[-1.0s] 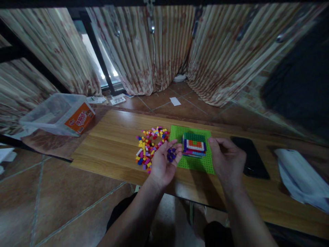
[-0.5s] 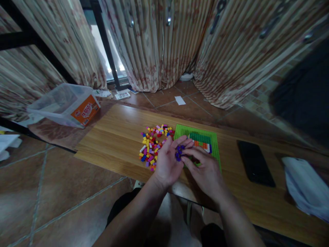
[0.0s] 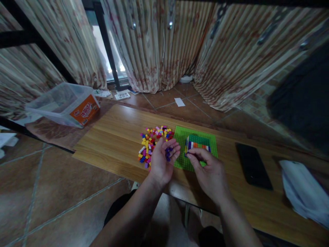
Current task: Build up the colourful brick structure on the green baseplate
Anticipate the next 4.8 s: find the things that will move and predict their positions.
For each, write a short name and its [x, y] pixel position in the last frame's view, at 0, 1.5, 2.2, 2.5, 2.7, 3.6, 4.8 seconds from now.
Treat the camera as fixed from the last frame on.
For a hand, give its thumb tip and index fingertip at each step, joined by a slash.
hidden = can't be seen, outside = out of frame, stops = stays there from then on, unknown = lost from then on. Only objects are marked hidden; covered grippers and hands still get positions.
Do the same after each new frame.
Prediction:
small purple brick: [186, 155] [210, 155] stops
left hand: [163, 138]/[175, 141] [185, 150]/[186, 150] [186, 150]/[188, 150] [187, 151]/[188, 153] [187, 151]/[189, 153] [185, 149]/[187, 150] [155, 127]/[159, 133]
right hand: [190, 155]/[187, 153] [212, 155]/[210, 155] [210, 155]/[210, 155] [209, 155]/[211, 157] [210, 156]/[210, 157] [207, 152]/[207, 155] [166, 156]/[163, 156]

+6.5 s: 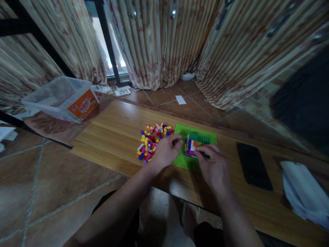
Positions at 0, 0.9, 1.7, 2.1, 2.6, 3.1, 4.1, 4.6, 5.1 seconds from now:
white brick: hidden hidden hidden [138, 149] [152, 147] [170, 145] [210, 154] [204, 152] [204, 151]
left hand: [182, 142]/[185, 139] [191, 142]/[188, 139] [136, 121]/[137, 120] [129, 121]/[130, 119] [129, 122]/[130, 120] [140, 123]/[140, 122] [185, 143]/[187, 140] [189, 147]/[191, 144] [190, 148]/[191, 144]
right hand: [196, 150]/[193, 151] [207, 151]/[204, 148] [160, 155]/[156, 153] [140, 151]/[137, 145] [141, 146]/[140, 147] [173, 138]/[170, 142] [213, 156]/[209, 153] [207, 153]/[203, 153] [208, 153]/[203, 153]

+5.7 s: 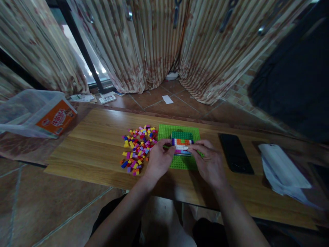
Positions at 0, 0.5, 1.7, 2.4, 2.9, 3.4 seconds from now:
white brick: [187, 149] [205, 140] [189, 148] [188, 149] [188, 148] [191, 148]
left hand: [173, 147]/[174, 143] [174, 146]/[174, 142] [185, 144]/[172, 136] [184, 146]/[173, 136] [182, 145]/[172, 135] [186, 145]/[172, 135]
right hand: [190, 149]/[186, 150] [205, 143]/[203, 141] [192, 149]/[186, 150] [191, 150]/[182, 148] [191, 151]/[183, 148] [195, 146]/[193, 142]

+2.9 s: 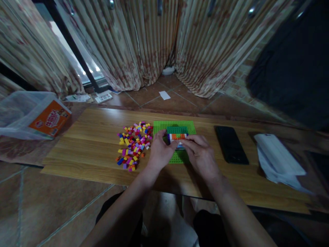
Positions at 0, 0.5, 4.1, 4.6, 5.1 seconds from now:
left hand: [176, 140]/[167, 130] [180, 139]/[167, 130] [152, 167]/[151, 153] [139, 157]/[123, 137] [142, 152]/[129, 131]
right hand: [184, 144]/[177, 142] [189, 140]/[188, 136] unknown

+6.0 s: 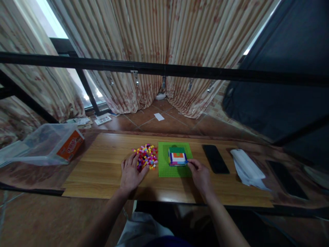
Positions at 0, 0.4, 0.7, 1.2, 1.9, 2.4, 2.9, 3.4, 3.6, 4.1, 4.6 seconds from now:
blue brick: hidden hidden hidden hidden hidden hidden hidden [164, 167] [173, 167] [184, 165] [183, 163]
left hand: [146, 166]/[140, 155] [147, 166]/[140, 155] [147, 166]/[141, 155] [147, 166]/[141, 155] [134, 162]/[135, 155] [127, 161]/[130, 156] [124, 161]/[128, 155] [127, 160]/[130, 155] [130, 160]/[131, 155] stops
right hand: [189, 163]/[187, 162] [189, 162]/[185, 162] [187, 162]/[186, 162] [186, 161]/[187, 161] [169, 173]/[167, 172] [153, 165]/[150, 164] [136, 179]/[132, 175] [161, 172]/[164, 166] [172, 172]/[175, 165] [181, 166]/[187, 165] [179, 160]/[188, 164]

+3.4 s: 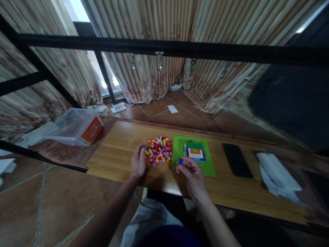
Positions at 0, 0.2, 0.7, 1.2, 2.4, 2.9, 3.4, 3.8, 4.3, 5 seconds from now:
blue brick: [181, 161] [191, 163] [201, 162] [200, 159] stops
small dark blue brick: hidden hidden hidden hidden [148, 150] [163, 152] [179, 154] [194, 157] stops
left hand: [143, 149]/[145, 145] [145, 149]/[146, 145] [147, 149]/[147, 146] [147, 149]/[148, 146] [147, 153]/[148, 148] [147, 149]/[150, 150] [175, 156]/[177, 156] [195, 158]/[199, 160] [195, 158]/[196, 160] [192, 162]/[196, 158]
right hand: [178, 166]/[181, 160] [190, 167]/[192, 161] [199, 162]/[204, 162] [197, 155]/[205, 161] [202, 167]/[204, 165] [204, 174]/[204, 174] [208, 171]/[205, 171] stops

